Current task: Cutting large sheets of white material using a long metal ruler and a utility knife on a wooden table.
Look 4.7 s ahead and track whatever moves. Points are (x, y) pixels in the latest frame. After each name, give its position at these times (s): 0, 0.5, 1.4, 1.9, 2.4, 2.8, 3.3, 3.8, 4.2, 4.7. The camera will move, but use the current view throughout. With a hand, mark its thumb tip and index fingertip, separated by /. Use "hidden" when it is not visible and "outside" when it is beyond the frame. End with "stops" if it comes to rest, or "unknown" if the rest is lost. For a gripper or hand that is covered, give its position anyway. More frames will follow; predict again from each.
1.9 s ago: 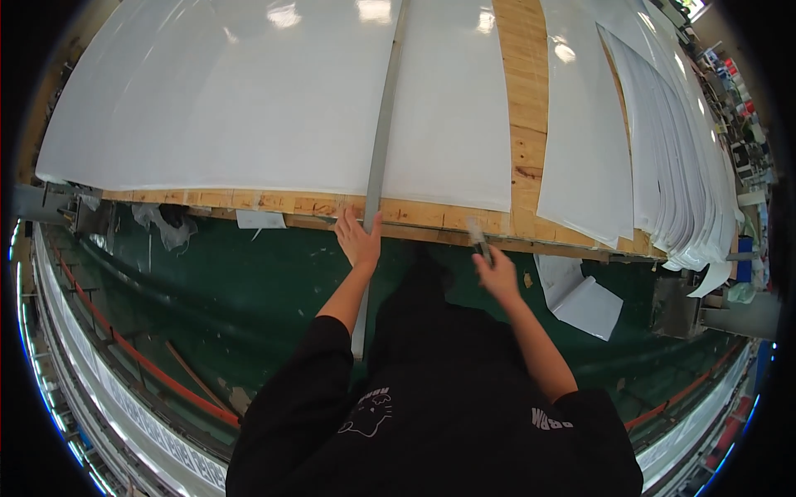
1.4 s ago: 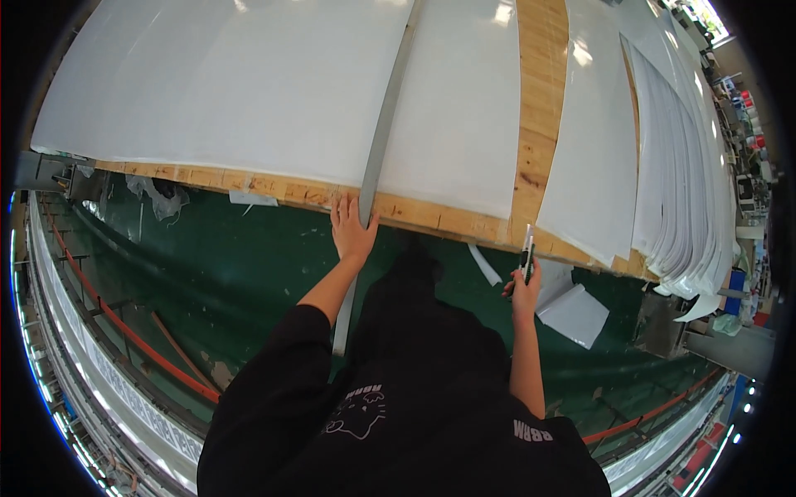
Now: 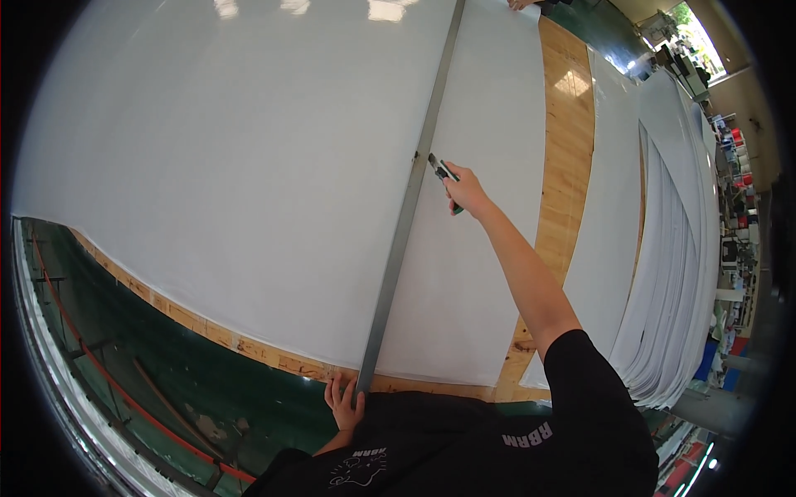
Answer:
green utility knife: (445, 180) (414, 300) (491, 348) (499, 340) (496, 346) (509, 351) (511, 343) (510, 351) (525, 363) (452, 334)
long metal ruler: (417, 180) (417, 184) (422, 205) (410, 206) (355, 328) stops
narrow white sheet strip: (485, 193) (485, 193) (485, 193) (485, 193) (457, 193) (458, 190) (457, 191) (463, 182) (466, 216) (474, 203)
left hand: (360, 394)/(353, 381) (357, 386)/(351, 374) (361, 379)/(341, 362) (363, 371)/(346, 357) (391, 357)/(363, 337) (390, 358)/(362, 341) (381, 347)/(356, 338) (373, 341)/(354, 345) (371, 341)/(381, 328) (391, 346)/(397, 333)
right hand: (447, 180)/(442, 162) (416, 306)/(413, 280) (487, 356)/(495, 346) (489, 343)/(499, 338) (485, 352)/(489, 346) (493, 353)/(497, 347) (495, 345)/(498, 338) (494, 353)/(497, 351) (510, 364)/(511, 358) (464, 347)/(465, 326)

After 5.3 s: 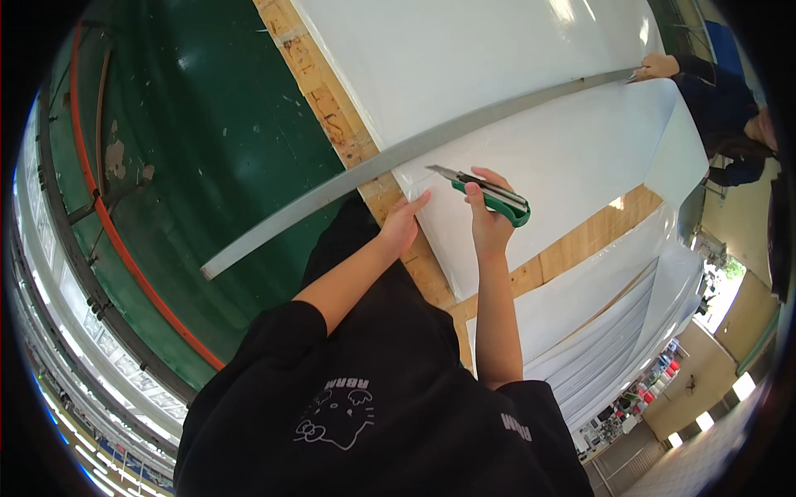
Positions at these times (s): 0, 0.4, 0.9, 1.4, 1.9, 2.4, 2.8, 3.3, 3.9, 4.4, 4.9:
green utility knife: (488, 193) (476, 160) (470, 164) (448, 177) (414, 243) (527, 306) (515, 323) (560, 397) (494, 391) (465, 360) (468, 344)
long metal ruler: (454, 128) (454, 128) (454, 128) (454, 128) (454, 128) (454, 128) (454, 128) (601, 103) (566, 90) stops
narrow white sheet strip: (560, 162) (562, 164) (559, 172) (561, 174) (558, 181) (589, 183) (611, 187) (635, 257) (591, 323) (586, 298) (588, 288)
left hand: (426, 192)/(431, 185) (426, 193)/(432, 187) (425, 194)/(433, 193) (424, 196)/(431, 199) (422, 205)/(426, 212) (477, 243)/(471, 244) (524, 287)/(519, 280) (388, 178)/(385, 119) (356, 171)/(352, 107) unknown
right hand: (467, 180)/(476, 177) (452, 154)/(463, 159) (446, 156)/(451, 166) (428, 170)/(432, 176) (402, 213)/(408, 208) (518, 295)/(533, 291) (521, 311)/(535, 310) (563, 392)/(576, 391) (492, 390)/(500, 391) (466, 361)/(472, 363) (468, 345)/(475, 345)

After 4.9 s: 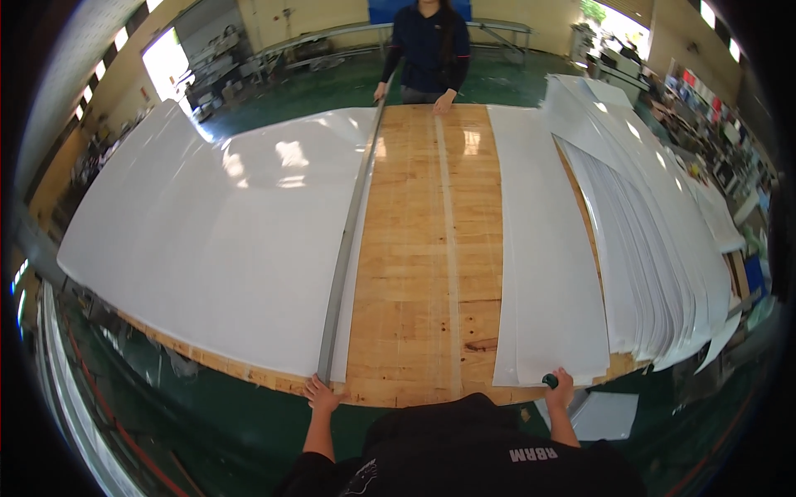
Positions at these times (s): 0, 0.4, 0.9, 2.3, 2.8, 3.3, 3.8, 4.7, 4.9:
green utility knife: (551, 380) (554, 374) (367, 379) (368, 378) (364, 379) (364, 381) (366, 374) stops
long metal ruler: (345, 248) (343, 254) (316, 252) (281, 252) (282, 251) (283, 254) (274, 292) (268, 254) (271, 251)
large glossy white sheet: (211, 230) (211, 230) (195, 247) (185, 247) (189, 242) (188, 250) (198, 299) (178, 257) (184, 246)
left hand: (349, 396)/(312, 375) (334, 387)/(317, 378) (313, 381)/(298, 364) (285, 375)/(272, 360) (281, 376)/(267, 360) (288, 377)/(271, 360) (283, 376)/(260, 369) (268, 378)/(248, 367) (266, 377)/(248, 367)
right hand: (552, 381)/(555, 373) (555, 383)/(555, 374) (372, 379)/(353, 365) (368, 382)/(357, 364) (367, 383)/(355, 364) (367, 384)/(355, 364) (370, 377)/(354, 361) (371, 375)/(359, 365) (364, 374)/(356, 366)

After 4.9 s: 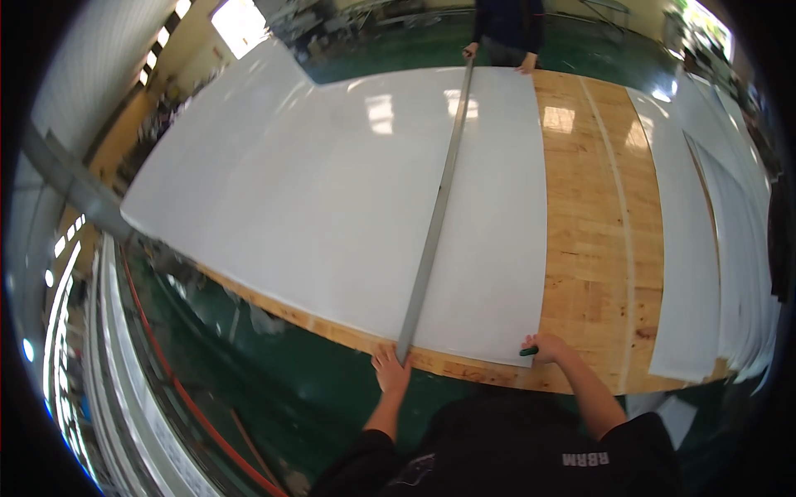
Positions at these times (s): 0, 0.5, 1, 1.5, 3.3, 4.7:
green utility knife: (531, 350) (524, 352) (529, 355) (539, 354) (523, 350) (450, 261)
long metal ruler: (440, 209) (438, 211) (439, 210) (435, 227) (449, 218) (449, 186)
large glossy white sheet: (342, 193) (348, 191) (340, 192) (330, 229) (340, 167) (340, 167)
left hand: (412, 356)/(389, 343) (408, 352)/(387, 344) (409, 353)/(387, 346) (376, 356)/(376, 354) (392, 365)/(397, 378) (423, 264)/(417, 261)
right hand: (531, 356)/(521, 346) (529, 355)/(517, 343) (531, 359)/(521, 349) (540, 359)/(530, 348) (522, 359)/(529, 357) (451, 261)/(447, 259)

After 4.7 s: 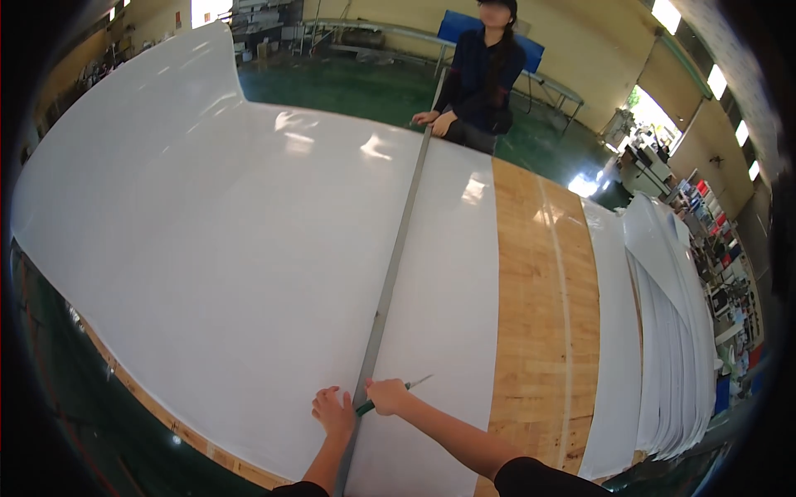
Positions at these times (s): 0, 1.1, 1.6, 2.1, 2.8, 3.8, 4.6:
green utility knife: (379, 399) (380, 400) (376, 401) (381, 400) (459, 422) (512, 431) (511, 431)
left hand: (345, 397)/(336, 391) (355, 385)/(335, 375) unknown
right hand: (382, 402)/(375, 395) (378, 400)/(367, 387) (377, 400)/(376, 396) (386, 403)/(365, 392) (446, 426)/(463, 416) (499, 424)/(518, 422) (499, 423)/(517, 422)

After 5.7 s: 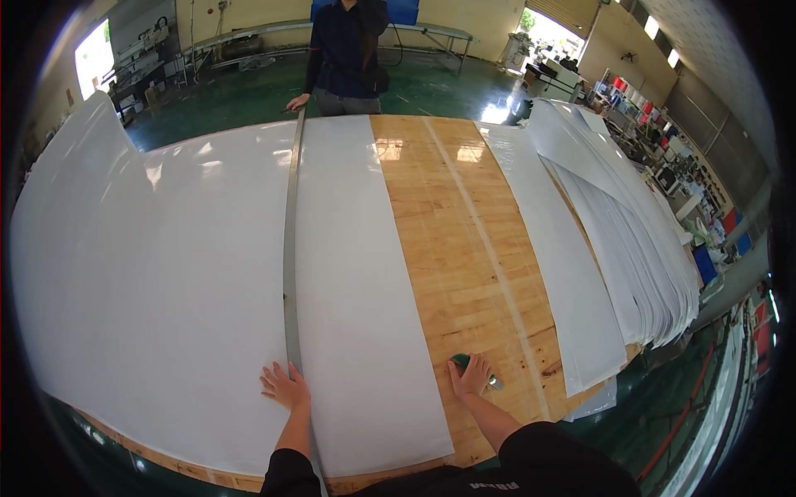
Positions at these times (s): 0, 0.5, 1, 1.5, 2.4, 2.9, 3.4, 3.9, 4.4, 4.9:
green utility knife: (469, 367) (466, 366) (467, 365) (469, 365) hidden hidden hidden (478, 397) stops

